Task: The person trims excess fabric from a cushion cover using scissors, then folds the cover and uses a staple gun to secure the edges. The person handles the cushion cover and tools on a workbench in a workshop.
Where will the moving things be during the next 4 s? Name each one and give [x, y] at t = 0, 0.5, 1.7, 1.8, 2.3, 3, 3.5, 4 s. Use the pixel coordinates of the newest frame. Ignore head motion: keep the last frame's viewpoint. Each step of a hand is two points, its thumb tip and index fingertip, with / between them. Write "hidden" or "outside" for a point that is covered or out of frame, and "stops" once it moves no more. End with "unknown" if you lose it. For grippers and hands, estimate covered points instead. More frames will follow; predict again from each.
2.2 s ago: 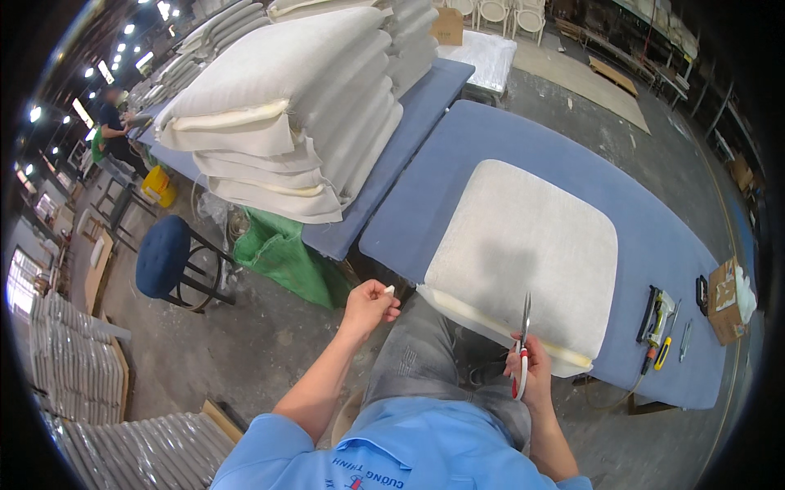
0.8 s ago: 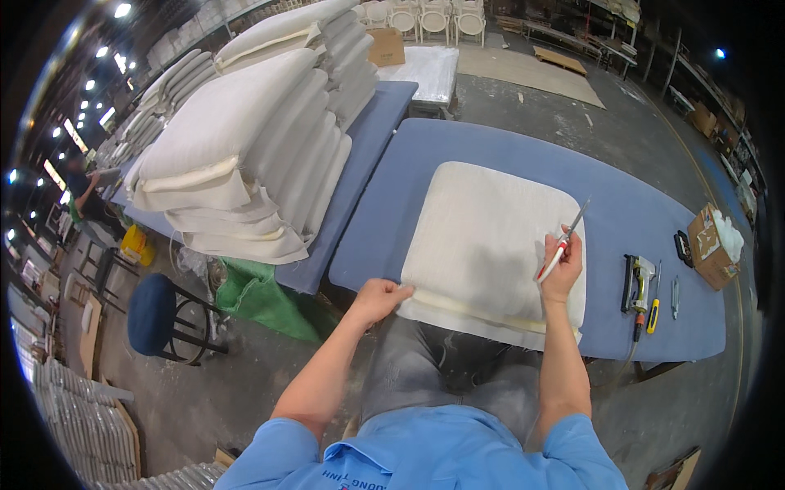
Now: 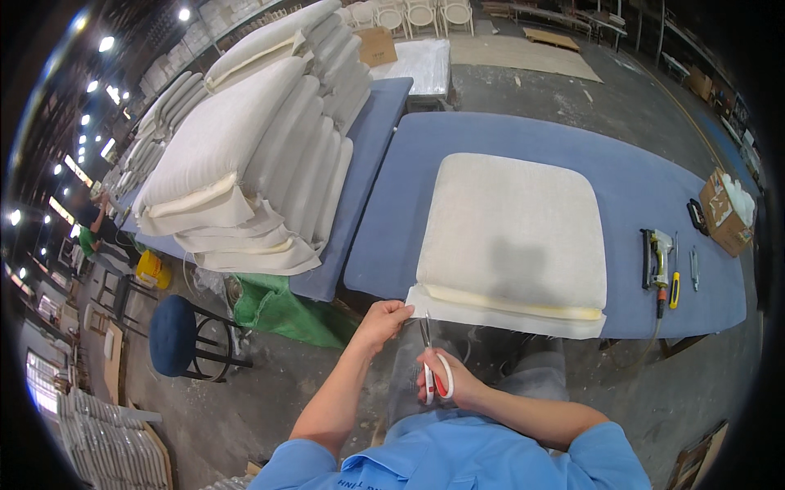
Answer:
white fabric-covered seat cushion: [513, 240] [510, 239] [509, 237] [508, 237] [508, 236] [485, 236] stops
red and white scissors: [430, 358] [424, 347] [420, 341] [420, 341] [422, 330] [431, 327] [454, 328] [452, 321]
small white fabric scrap: hidden hidden hidden hidden [412, 302] [413, 302] [309, 311] hidden
left hand: [414, 305]/[409, 318] [414, 308]/[414, 318] [412, 309]/[411, 318] [412, 308]/[410, 317] [410, 308]/[408, 318] [411, 308]/[411, 320] [313, 315]/[320, 317] [295, 323]/[297, 330]
right hand: [427, 349]/[419, 365] [417, 336]/[413, 351] [410, 338]/[409, 348] [409, 338]/[409, 347] [411, 325]/[412, 337] [420, 321]/[417, 328] [448, 333]/[442, 331] [452, 341]/[446, 338]

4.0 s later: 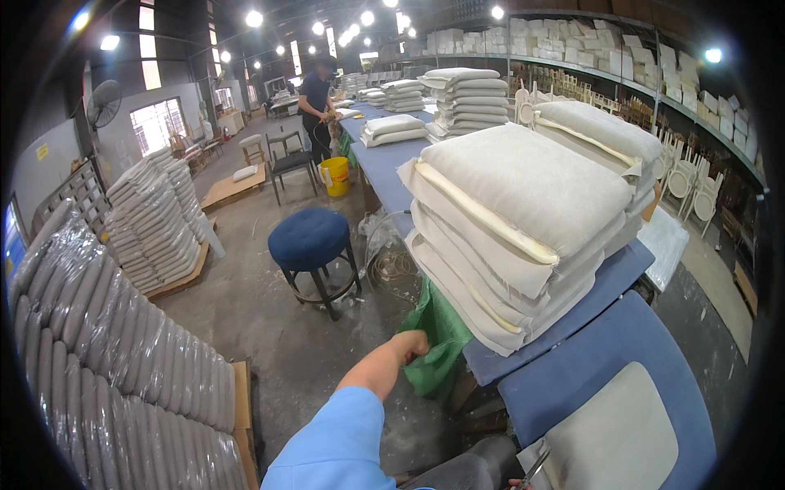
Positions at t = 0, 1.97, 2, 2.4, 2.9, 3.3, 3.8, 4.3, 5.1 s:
white fabric-covered seat cushion: [610, 439] [621, 464] [619, 462] [616, 455] [608, 436] [620, 457] [619, 480] outside outside
red and white scissors: [530, 477] hidden hidden outside outside outside outside outside outside
left hand: [424, 353]/[418, 358] [565, 403]/[555, 412] [568, 408]/[556, 416] [588, 419]/[566, 424] [517, 400]/[517, 400] [514, 400]/[510, 405] [522, 391]/[520, 383] outside outside

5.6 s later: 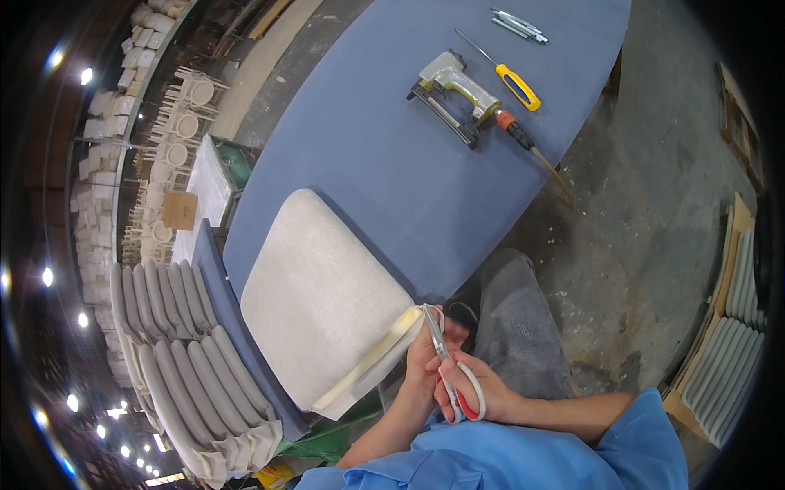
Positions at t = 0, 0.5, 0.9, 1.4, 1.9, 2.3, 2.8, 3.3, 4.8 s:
red and white scissors: [449, 365] [437, 363] [433, 360] [436, 363] [487, 319] [492, 366] [469, 353] [467, 351] [468, 343]
left hand: [432, 312]/[439, 312] [433, 311]/[442, 311] [434, 312]/[444, 314] [438, 312]/[445, 312] [437, 319]/[447, 315] [439, 315]/[444, 314] [435, 318]/[444, 319] [439, 318]/[446, 318] [433, 314]/[457, 299]
right hand: [444, 360]/[428, 372] [435, 356]/[418, 371] [428, 354]/[415, 368] [429, 358]/[424, 377] [470, 333]/[474, 316] [482, 368]/[482, 373] [453, 364]/[473, 362] [452, 364]/[475, 358] [454, 360]/[476, 341]

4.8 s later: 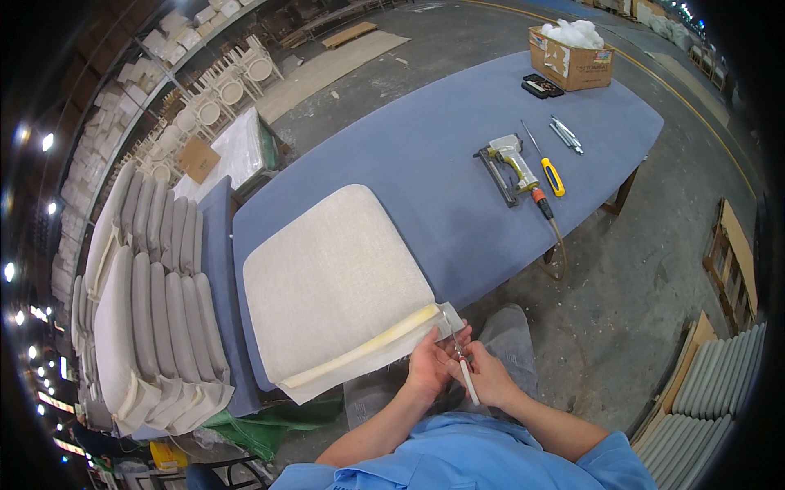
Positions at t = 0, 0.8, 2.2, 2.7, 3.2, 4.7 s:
red and white scissors: [460, 356] [464, 357] [459, 353] [458, 348] [458, 351] [465, 326]
left hand: [435, 326]/[456, 321] [440, 335]/[459, 329] [442, 330]/[464, 325] [443, 330]/[464, 325] [439, 325]/[461, 323] [448, 341]/[461, 345]
right hand: [448, 365]/[464, 359] [452, 363]/[463, 363] [447, 364]/[463, 347] [447, 360]/[463, 346] [447, 362]/[463, 354] [451, 333]/[463, 326]

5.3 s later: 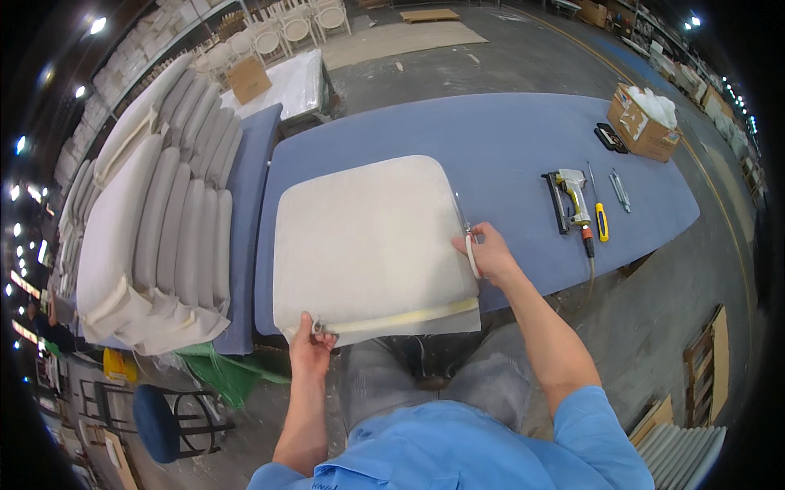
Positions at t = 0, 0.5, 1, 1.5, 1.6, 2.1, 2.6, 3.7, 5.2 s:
white fabric-covered seat cushion: [370, 249] [342, 267] [341, 266] [342, 265] [342, 263] [343, 262] [344, 262] stops
red and white scissors: [467, 235] [487, 296] [484, 363] [474, 363] [473, 361] [470, 353] [472, 344] [471, 333] [446, 338]
small white fabric scrap: [319, 328] [315, 340] [407, 377] hidden hidden hidden hidden hidden hidden
left hand: [302, 313]/[313, 321] [311, 324]/[306, 320] [410, 346]/[414, 345] [417, 339]/[423, 341] [417, 339]/[422, 341] [417, 339]/[423, 343] [420, 339]/[428, 343] [420, 344]/[428, 347] [426, 353]/[437, 356]
right hand: [451, 237]/[466, 231] [471, 303]/[476, 287] [479, 378]/[468, 364] [469, 371]/[467, 372] [468, 368]/[468, 370] [461, 362]/[464, 365] [466, 359]/[469, 355] [467, 346]/[466, 345] [445, 356]/[444, 349]

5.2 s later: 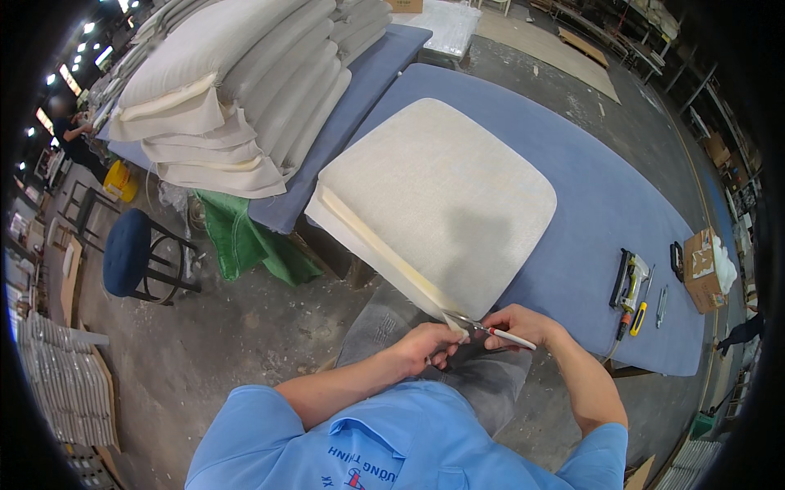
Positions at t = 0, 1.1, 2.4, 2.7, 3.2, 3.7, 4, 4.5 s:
white fabric-covered seat cushion: [437, 206] [443, 210] [456, 222] [451, 223] [462, 225] [471, 228] [472, 229] [520, 189]
red and white scissors: [488, 331] [562, 317] [579, 264] stops
left hand: [461, 333]/[466, 341] [224, 243]/[224, 235] [407, 286]/[413, 300] [339, 269]/[341, 268] [358, 256]/[361, 268] [363, 251]/[368, 253] [375, 226]/[377, 202] [348, 146]/[372, 111]
right hand: [482, 346]/[477, 338] [549, 315]/[555, 311] [518, 323]/[509, 327] [526, 323]/[516, 329] [556, 321]/[541, 318] [572, 304]/[570, 300] [576, 283]/[577, 270] [691, 220]/[657, 198]

